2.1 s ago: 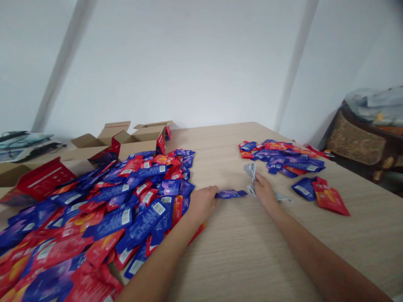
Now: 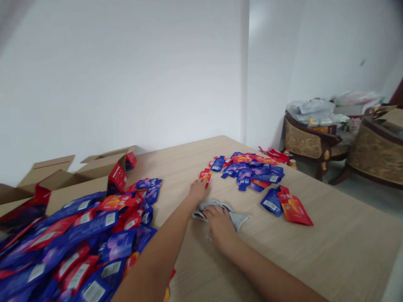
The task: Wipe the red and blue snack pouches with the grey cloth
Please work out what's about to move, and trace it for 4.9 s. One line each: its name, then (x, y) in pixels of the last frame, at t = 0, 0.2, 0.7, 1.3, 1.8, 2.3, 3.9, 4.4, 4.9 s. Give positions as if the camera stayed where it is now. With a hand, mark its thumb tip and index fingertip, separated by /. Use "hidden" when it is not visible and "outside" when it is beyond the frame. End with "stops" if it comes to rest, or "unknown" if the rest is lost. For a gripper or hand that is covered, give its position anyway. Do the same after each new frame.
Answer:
grey cloth: (225, 213) (225, 209) (218, 224) (223, 210) (221, 216) (225, 215) hidden (233, 209) (206, 230)
red snack pouch: (205, 176) (201, 202) (194, 245) (201, 225) (192, 238) (167, 225) hidden hidden hidden
blue snack pouch: hidden hidden hidden hidden hidden hidden (243, 180) (201, 201) (189, 254)
left hand: (210, 187)/(208, 183) (196, 217)/(199, 212) (197, 249)/(193, 225) (192, 248)/(196, 233) (189, 242)/(190, 244) (162, 230)/(160, 235) (246, 190)/(244, 176) (194, 203)/(199, 197) (188, 238)/(190, 230)
right hand: (212, 221)/(202, 213) (221, 210)/(213, 200) (207, 239)/(197, 225) (224, 210)/(217, 203) (209, 235)/(198, 221) (216, 227)/(206, 214) unknown

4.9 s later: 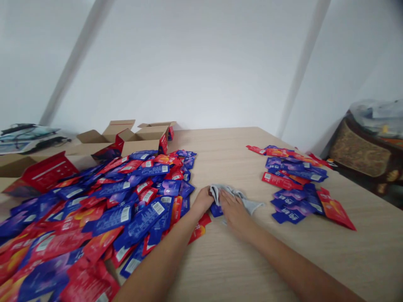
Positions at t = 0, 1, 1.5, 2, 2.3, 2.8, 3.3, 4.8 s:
grey cloth: (234, 196) (242, 189) (238, 189) (236, 198) (249, 194) (253, 200) hidden (251, 191)
blue snack pouch: (216, 210) (226, 200) (230, 199) (220, 202) (199, 170) (141, 159) stops
red snack pouch: (280, 181) (280, 181) (280, 181) (280, 181) (280, 181) (280, 181) (275, 175) (218, 200)
left hand: (218, 198)/(220, 193) (223, 189)/(232, 196) (230, 195)/(234, 207) (219, 192)/(219, 198) (187, 172)/(187, 177) (247, 183)/(244, 174) (262, 178)/(265, 178) (217, 204)/(215, 207)
right hand: (228, 206)/(220, 192) (242, 190)/(236, 184) (235, 196)/(227, 186) (231, 202)/(222, 191) (239, 201)/(231, 189) (228, 203)/(223, 194) unknown

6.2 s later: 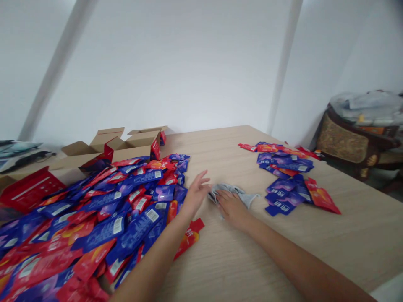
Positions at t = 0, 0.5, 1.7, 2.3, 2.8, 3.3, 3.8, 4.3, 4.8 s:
grey cloth: (236, 195) (220, 193) (232, 192) (246, 192) (232, 195) (242, 189) (242, 189) (220, 190) (250, 190)
blue snack pouch: (281, 207) (270, 184) (212, 205) (214, 194) (218, 197) (222, 200) (130, 160) hidden hidden
blue snack pouch: hidden hidden (263, 175) (263, 175) (263, 175) (263, 175) (263, 175) (264, 170) (230, 168)
left hand: (211, 185)/(207, 171) (278, 198)/(277, 186) (211, 207)/(211, 202) (208, 200)/(210, 196) (217, 213)/(220, 215) (211, 207)/(216, 207) (166, 163)/(170, 166) (273, 187)/(266, 172) (224, 172)/(228, 174)
right hand: (221, 205)/(214, 195) (218, 210)/(212, 199) (224, 207)/(213, 194) (241, 191)/(231, 182) (225, 209)/(212, 198) (233, 198)/(224, 188) (228, 199)/(223, 189) (221, 210)/(214, 197) (238, 197)/(227, 187)

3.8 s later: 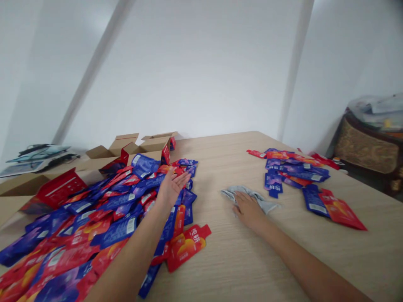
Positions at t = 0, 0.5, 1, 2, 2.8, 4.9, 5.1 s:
grey cloth: (251, 197) (228, 197) (259, 198) (236, 204) (233, 207) (243, 205) (243, 203)
blue snack pouch: (273, 182) (274, 179) (238, 175) (218, 218) (210, 211) hidden hidden
red snack pouch: (343, 211) (343, 211) (343, 211) (343, 211) (343, 211) (250, 186) (229, 183)
left hand: (176, 168)/(180, 171) (285, 197)/(276, 181) (232, 178)/(236, 181) (223, 214)/(224, 214) (220, 216)/(219, 208) (238, 194)/(248, 197) (225, 194)/(226, 193)
right hand: (236, 207)/(231, 196) (229, 217)/(222, 204) (247, 205)/(235, 194) (230, 220)/(216, 204) (229, 222)/(215, 206) (230, 219)/(219, 206) (235, 214)/(223, 205)

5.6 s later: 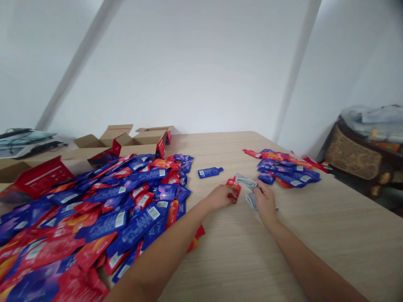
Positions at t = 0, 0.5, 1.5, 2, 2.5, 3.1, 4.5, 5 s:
grey cloth: (250, 189) (244, 195) (234, 197) (239, 200) (252, 196) (248, 195) (250, 194) (240, 197)
red snack pouch: (234, 189) (223, 210) (216, 208) (217, 205) hidden hidden hidden hidden
blue snack pouch: (210, 172) (210, 172) (210, 172) (210, 172) (210, 172) (213, 171) (226, 192) (217, 204)
left hand: (233, 202)/(237, 200) (221, 211)/(224, 198) (215, 189)/(224, 204) (225, 198)/(228, 206) unknown
right hand: (253, 188)/(246, 183) (231, 206)/(222, 194) (226, 209)/(216, 198) (229, 207)/(219, 193) (240, 202)/(232, 191) (238, 200)/(228, 190) (243, 195)/(236, 185) (227, 205)/(221, 193)

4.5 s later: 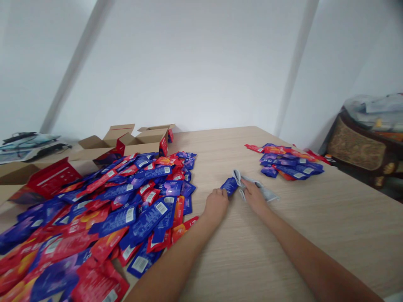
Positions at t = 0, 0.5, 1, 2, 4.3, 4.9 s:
grey cloth: (253, 187) (243, 190) (251, 190) (255, 193) (251, 188) (248, 189)
blue snack pouch: (229, 186) (221, 198) (169, 147) hidden hidden hidden
blue snack pouch: (269, 172) (269, 172) (269, 172) (236, 167) (188, 163) hidden
red snack pouch: hidden hidden hidden (282, 174) (282, 174) (250, 168)
left hand: (224, 198)/(227, 195) (220, 194)/(222, 195) (176, 163)/(178, 165) (236, 177)/(239, 176) (182, 167)/(186, 172) (212, 175)/(213, 177)
right hand: (246, 188)/(239, 179) (231, 199)/(224, 188) (238, 197)/(231, 187) (243, 191)/(236, 191) (238, 194)/(231, 187) (277, 167)/(283, 163)

